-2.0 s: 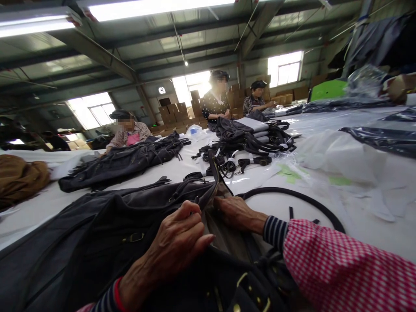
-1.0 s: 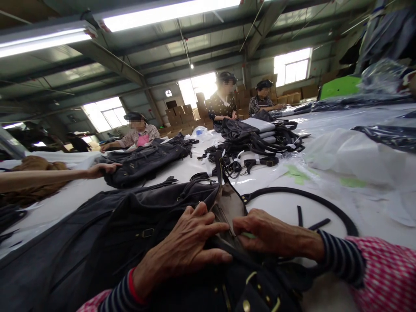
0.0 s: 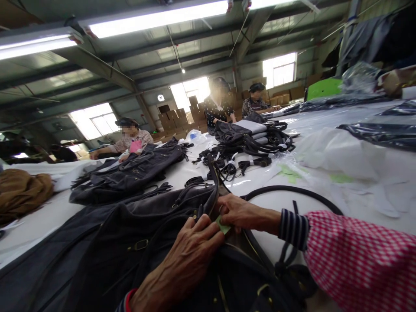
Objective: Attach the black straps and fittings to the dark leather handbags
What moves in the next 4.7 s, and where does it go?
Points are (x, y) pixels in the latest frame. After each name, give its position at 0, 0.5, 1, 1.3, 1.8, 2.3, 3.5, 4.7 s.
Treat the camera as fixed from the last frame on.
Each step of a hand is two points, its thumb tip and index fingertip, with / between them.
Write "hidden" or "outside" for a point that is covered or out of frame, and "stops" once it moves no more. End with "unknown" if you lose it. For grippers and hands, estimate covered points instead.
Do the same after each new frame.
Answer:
dark leather handbag: (182, 258) (180, 253) (181, 252) (182, 252) (181, 256) (185, 254) (185, 220) hidden
left hand: (213, 247)/(227, 246) (213, 247)/(221, 250) (209, 245)/(214, 255) (211, 246)/(214, 255) (209, 246)/(213, 256) (214, 249)/(215, 257) (206, 206)/(211, 209) unknown

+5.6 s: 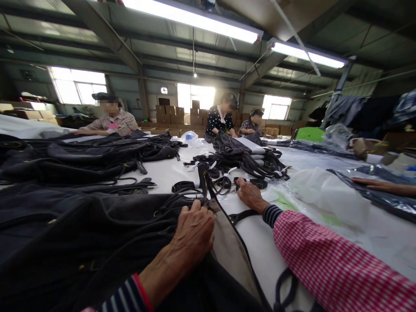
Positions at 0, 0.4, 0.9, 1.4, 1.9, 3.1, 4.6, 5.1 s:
dark leather handbag: (156, 258) (154, 254) (153, 287) stops
coiled black strap with clasp: (250, 183) (253, 182) (255, 211) (243, 208) stops
left hand: (208, 230)/(208, 228) (203, 223)/(202, 226) (204, 224)/(204, 228) (204, 224)/(204, 229) (205, 224)/(205, 229) (199, 234)/(207, 229) (198, 229)/(206, 227) (197, 227)/(205, 227)
right hand: (241, 191)/(238, 186) (238, 190)/(236, 191) (232, 235)/(231, 238) (222, 242)/(219, 244) (223, 239)/(220, 241) (215, 236)/(209, 230) (211, 232)/(205, 235) (211, 229)/(209, 235)

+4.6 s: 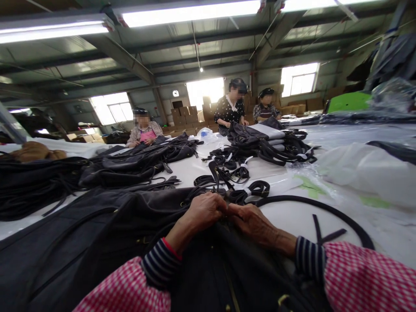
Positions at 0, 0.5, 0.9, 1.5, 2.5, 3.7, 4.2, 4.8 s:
left hand: (219, 214)/(226, 213) (217, 213)/(225, 213) (221, 213)/(224, 213) (219, 214)/(225, 215) (222, 211)/(224, 213) (221, 213)/(224, 218) (224, 210)/(225, 214) (233, 202)/(232, 199)
right hand: (230, 216)/(226, 219) (230, 214)/(228, 219) (229, 212)/(231, 219) (234, 217)/(232, 224) (234, 220)/(228, 216) (243, 225)/(237, 223) (235, 218)/(236, 221) (237, 199)/(237, 201)

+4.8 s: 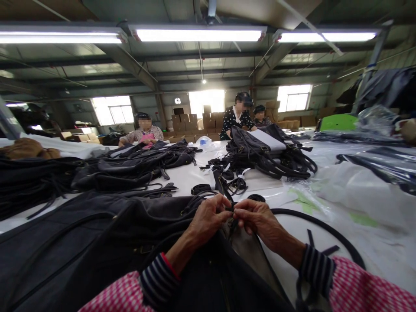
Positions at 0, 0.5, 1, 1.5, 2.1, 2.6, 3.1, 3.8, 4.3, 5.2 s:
dark leather handbag: (188, 260) (189, 261) (191, 266) (193, 264) (192, 264) (193, 265) (193, 265) (192, 281) (206, 300) (185, 297)
coiled black strap with clasp: (248, 203) (247, 202) (247, 203) (248, 202) (248, 203) (248, 202) (250, 202) (246, 207) (261, 218) hidden
left hand: (231, 213)/(231, 210) (233, 209)/(231, 211) (232, 212)/(232, 215) (231, 211)/(232, 215) (233, 211)/(230, 216) (230, 213)/(230, 216) (230, 214)/(230, 219) (212, 265)/(228, 274) (228, 240)/(236, 258) (233, 242)/(243, 254)
right hand: (236, 210)/(235, 212) (237, 209)/(237, 213) (234, 211)/(234, 217) (234, 210)/(235, 217) (234, 211)/(236, 217) (233, 211)/(236, 218) (232, 212)/(236, 219) (249, 205)/(240, 204) (247, 205)/(246, 203) unknown

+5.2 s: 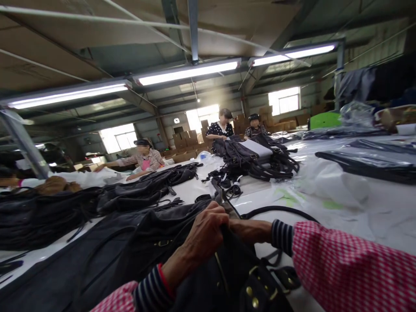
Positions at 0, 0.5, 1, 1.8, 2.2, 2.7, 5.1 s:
dark leather handbag: (192, 264) (198, 249) (200, 240) (206, 250) (205, 257) (204, 269) (141, 263)
left hand: (221, 230)/(227, 236) (222, 199)/(223, 205) (216, 187)/(213, 189) (210, 188)/(207, 190) (208, 179)/(205, 180) outside (116, 276)/(118, 263)

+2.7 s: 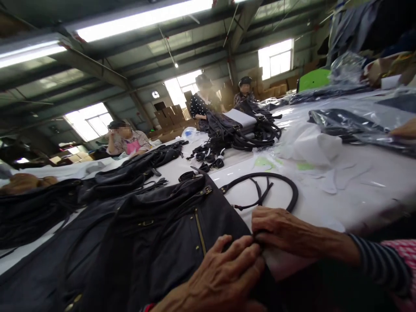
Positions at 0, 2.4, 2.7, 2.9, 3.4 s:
dark leather handbag: (172, 247) (190, 193) (141, 179) (119, 173) (119, 173)
dark leather handbag: (55, 260) (55, 260) (55, 260) (55, 260) outside
left hand: outside/(270, 265) (73, 273)/(79, 258) unknown

